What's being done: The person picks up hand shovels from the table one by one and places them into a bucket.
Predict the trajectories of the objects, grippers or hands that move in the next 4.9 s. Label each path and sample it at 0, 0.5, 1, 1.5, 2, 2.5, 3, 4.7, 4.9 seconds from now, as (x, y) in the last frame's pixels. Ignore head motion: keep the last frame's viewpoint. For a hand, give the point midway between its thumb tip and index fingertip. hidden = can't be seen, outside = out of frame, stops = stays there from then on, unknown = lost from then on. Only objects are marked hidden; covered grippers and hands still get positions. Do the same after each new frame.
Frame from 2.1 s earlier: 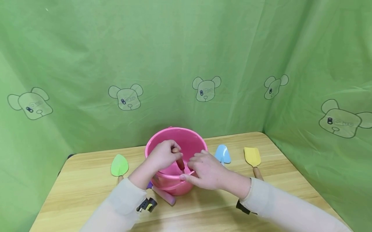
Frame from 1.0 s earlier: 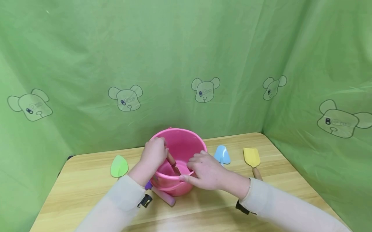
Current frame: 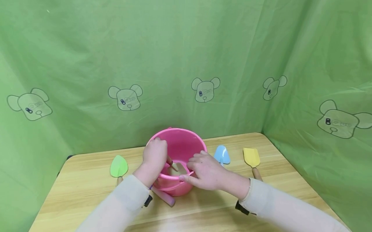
left hand: (178, 157) (177, 157) (176, 158) (177, 162) (179, 159) (181, 156) (179, 150) (139, 163) (137, 168)

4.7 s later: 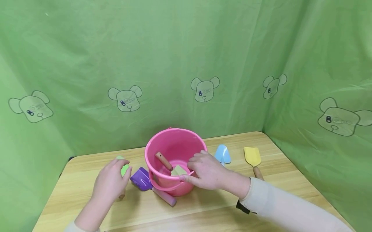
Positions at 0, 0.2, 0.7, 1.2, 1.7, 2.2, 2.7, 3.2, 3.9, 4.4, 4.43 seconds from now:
bright green pointed shovel with wooden handle: (123, 173) (123, 173) (123, 173) (123, 173) (120, 177) (120, 177) (120, 178) (119, 180) (119, 182) (119, 187) (119, 187)
left hand: (140, 164) (138, 168) (137, 178) (134, 184) (135, 188) (135, 190) (137, 190) (139, 189) (140, 188) stops

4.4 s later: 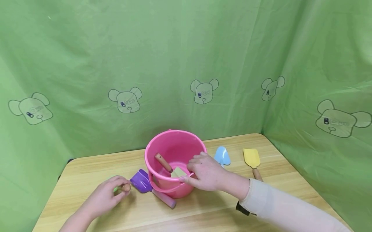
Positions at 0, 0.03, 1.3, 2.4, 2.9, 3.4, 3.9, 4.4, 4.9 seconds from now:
bright green pointed shovel with wooden handle: (119, 188) (119, 188) (121, 186) (127, 189) (128, 188) (129, 182) (133, 175) (136, 164) (141, 153)
left hand: (140, 188) (140, 188) (140, 182) (140, 179) (138, 177) (138, 169) (136, 162) (139, 148) (143, 135)

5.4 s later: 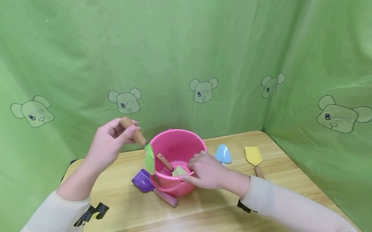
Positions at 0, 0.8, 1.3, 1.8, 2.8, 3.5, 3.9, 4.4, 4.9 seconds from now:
bright green pointed shovel with wooden handle: (145, 145) (160, 140) (167, 144) (175, 151) (179, 158) (184, 164) (182, 164) (180, 163) (178, 162)
left hand: (146, 128) (160, 127) (167, 134) (178, 140) (185, 147) (186, 152) (183, 152) (187, 159) (183, 158)

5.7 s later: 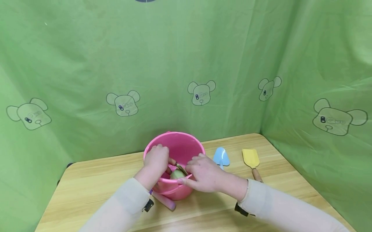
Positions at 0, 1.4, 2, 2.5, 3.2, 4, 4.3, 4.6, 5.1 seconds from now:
left hand: (180, 164) (179, 151) (172, 153) (167, 164) (171, 191) (179, 207) stops

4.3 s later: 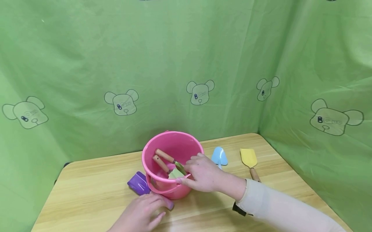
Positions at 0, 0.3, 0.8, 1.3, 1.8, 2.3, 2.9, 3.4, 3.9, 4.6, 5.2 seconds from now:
purple shovel with lilac handle: (150, 193) (150, 193) (150, 193) (150, 193) (150, 193) (150, 193) (149, 194) (146, 198) (142, 198) (136, 199) (134, 192)
left hand: (178, 208) (179, 209) (179, 208) (180, 208) (180, 206) (179, 209) (175, 211) (171, 211) (165, 209) (158, 199) (147, 184)

